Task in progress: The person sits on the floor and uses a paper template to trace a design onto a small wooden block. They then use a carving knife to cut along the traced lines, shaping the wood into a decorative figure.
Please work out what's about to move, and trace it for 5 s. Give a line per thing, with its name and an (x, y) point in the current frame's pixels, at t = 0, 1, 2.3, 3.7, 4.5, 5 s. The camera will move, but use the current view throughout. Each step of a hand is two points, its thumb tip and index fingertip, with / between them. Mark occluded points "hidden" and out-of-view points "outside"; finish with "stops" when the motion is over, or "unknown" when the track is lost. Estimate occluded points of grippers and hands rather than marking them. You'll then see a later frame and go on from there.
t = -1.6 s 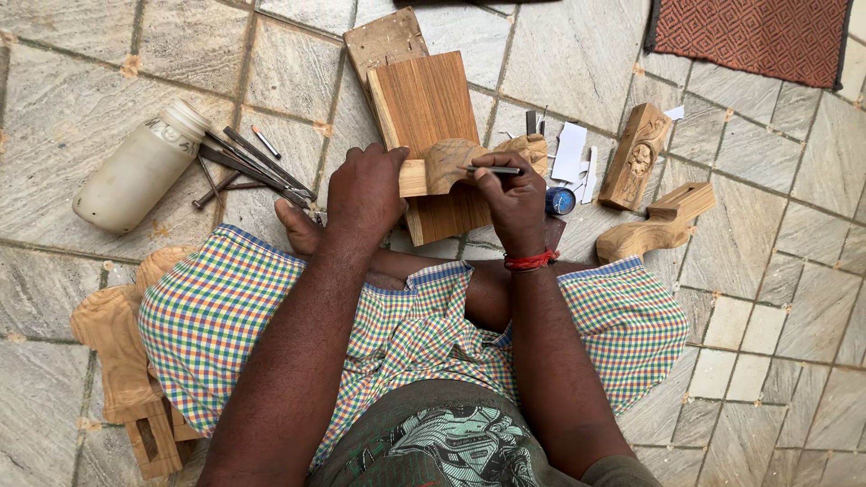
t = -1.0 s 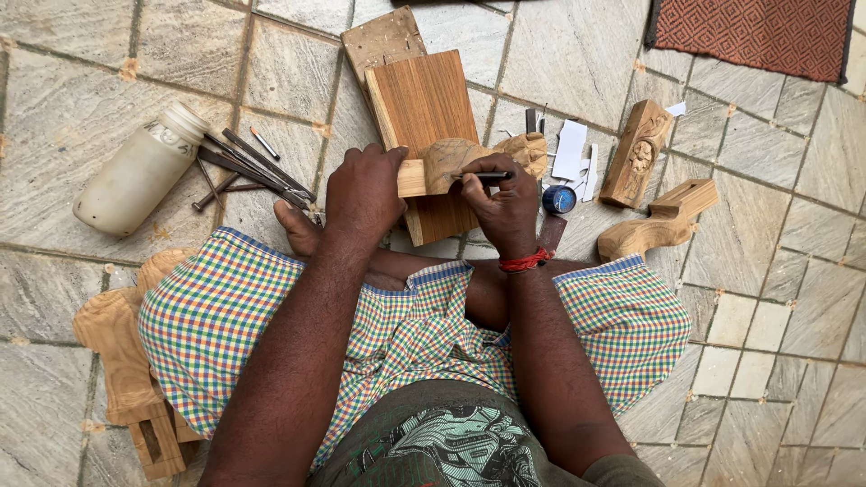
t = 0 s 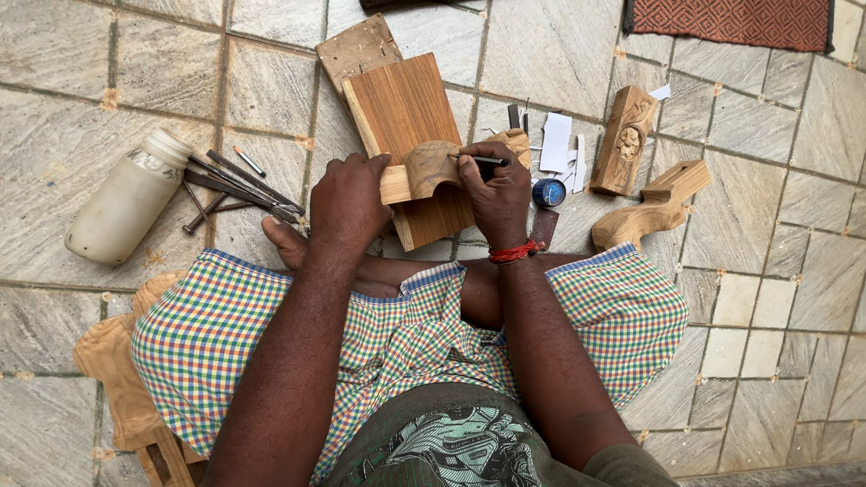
dark pencil: (479, 160) (450, 170) (476, 147) (461, 150) (487, 153) (466, 160)
right hand: (463, 156)/(464, 155) (434, 169)/(438, 166) (463, 146)/(461, 141) (445, 149)/(447, 143) (481, 147)/(475, 145) (457, 157)/(455, 157)

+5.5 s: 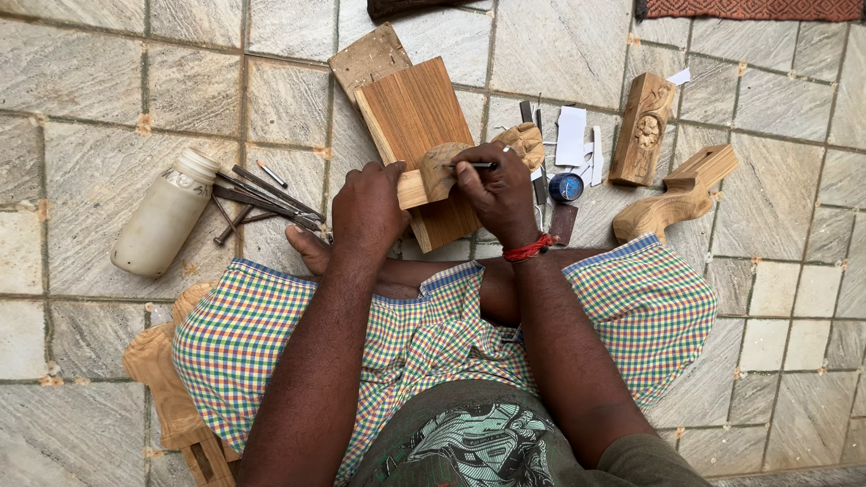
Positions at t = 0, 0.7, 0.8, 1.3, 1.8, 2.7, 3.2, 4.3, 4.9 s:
dark pencil: (471, 165) (481, 152) (481, 150) (485, 145) (563, 131) (640, 136) hidden (506, 144) (470, 175)
white paper stencil with curved slits: hidden hidden hidden hidden (547, 172) (547, 172) (524, 142) (446, 168) (444, 166)
left hand: (402, 219)/(398, 168) (402, 220)/(398, 165) (403, 220)/(398, 165) (403, 219)/(399, 164) (415, 199)/(385, 163) (365, 143)/(389, 101) (424, 105)/(379, 47) (421, 135)/(421, 124) (424, 129)/(419, 119)
right hand: (460, 163)/(462, 163) (469, 150)/(468, 147) (471, 150)/(468, 148) (475, 146)/(473, 141) (562, 123)/(554, 111) (635, 139)/(622, 135) (502, 163)/(528, 120) (450, 191)/(469, 148) (435, 205)/(450, 175)

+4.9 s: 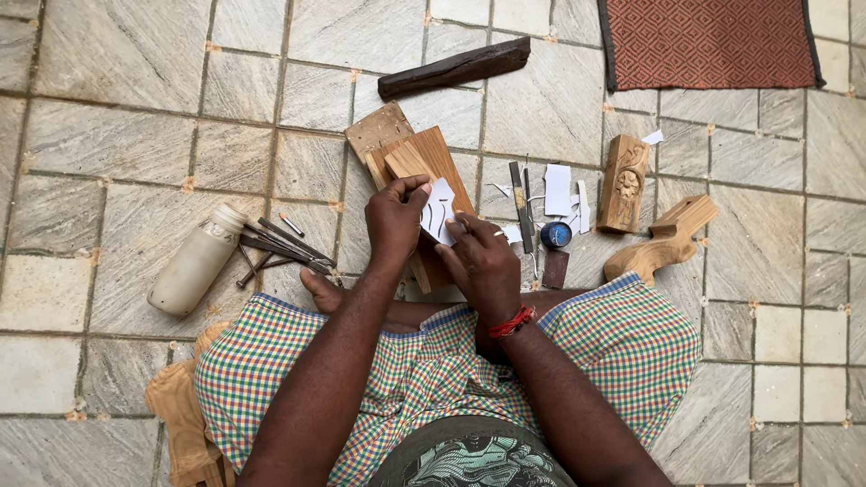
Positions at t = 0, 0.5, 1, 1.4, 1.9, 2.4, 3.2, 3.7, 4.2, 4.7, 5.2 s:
dark pencil: (468, 223) (467, 226) (474, 227) (465, 227) (468, 227) (470, 229) (471, 229) (476, 229) (484, 214) (453, 169) (459, 173)
white paper stencil with curved slits: (438, 211) (441, 213) (431, 216) (431, 216) (447, 219) (438, 216) (434, 219) (441, 216) (431, 219) (431, 223) (422, 224)
left hand: (428, 187)/(425, 180) (432, 200)/(435, 191) (428, 204)/(434, 191) (435, 208)/(432, 195) (448, 214)/(450, 185) (436, 197)/(447, 182) (433, 198)/(443, 184) (436, 222)/(434, 208) (441, 241)/(430, 208) stops
right hand: (439, 251)/(450, 224) (442, 247)/(452, 223) (443, 247)/(452, 222) (442, 247)/(451, 223) (442, 248)/(453, 222) (442, 248)/(452, 225) (442, 251)/(453, 226) (443, 250)/(456, 222) (461, 228)/(462, 208) (447, 197)/(444, 191) (449, 204)/(438, 188)

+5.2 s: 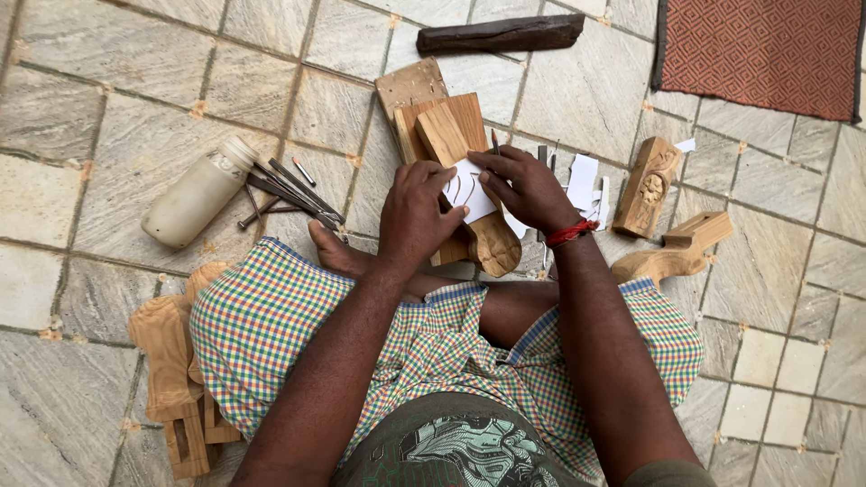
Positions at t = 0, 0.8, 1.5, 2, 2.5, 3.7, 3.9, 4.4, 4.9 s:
dark pencil: (495, 145) (499, 141) (538, 148) (484, 167) (495, 156) (475, 167) (473, 168) (472, 167) (512, 183)
right hand: (480, 176)/(470, 156) (482, 170)/(474, 155) (523, 148)/(526, 125) (480, 165)/(471, 164) (484, 171)/(476, 154) (467, 163)/(464, 170) (465, 166)/(464, 171) (459, 167)/(464, 169) (492, 176)/(492, 166)

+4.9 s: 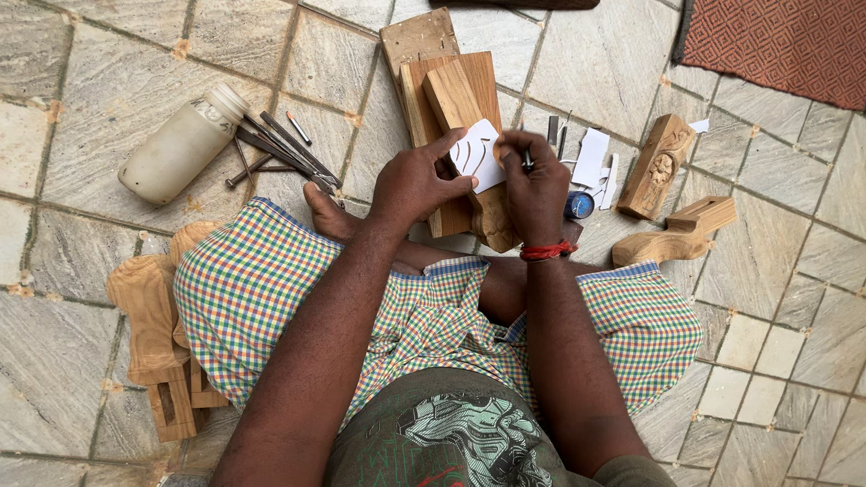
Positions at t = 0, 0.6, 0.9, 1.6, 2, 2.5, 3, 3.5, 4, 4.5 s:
dark pencil: (525, 157) (517, 175) (524, 141) (500, 125) (506, 130) (498, 149) (485, 140) (482, 144) (498, 148) (494, 149)
right hand: (504, 148)/(505, 137) (503, 163)/(504, 151) (526, 133)/(507, 128) (488, 140)/(481, 127) (484, 146)/(483, 121) (494, 145)/(483, 143) (470, 139)/(474, 142) (472, 143)/(473, 145) (488, 144)/(485, 144) (484, 149)/(484, 148)

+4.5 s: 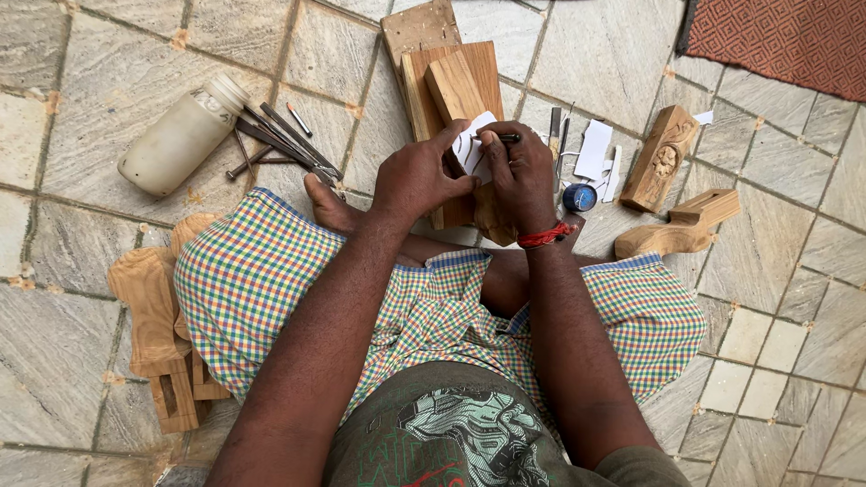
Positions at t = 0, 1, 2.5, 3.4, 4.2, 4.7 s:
dark pencil: (497, 137) (517, 136) (519, 172) (510, 124) (522, 166) (521, 157)
left hand: (476, 187)/(462, 120) (478, 189)/(462, 122) (477, 188)/(462, 118) (477, 190)/(464, 121) (480, 189)/(470, 115) (446, 137)/(428, 83)
right hand: (486, 136)/(487, 136) (511, 134)/(504, 137) (502, 163)/(506, 152) (500, 118)/(494, 130) (511, 158)/(518, 152) (474, 186)/(512, 153)

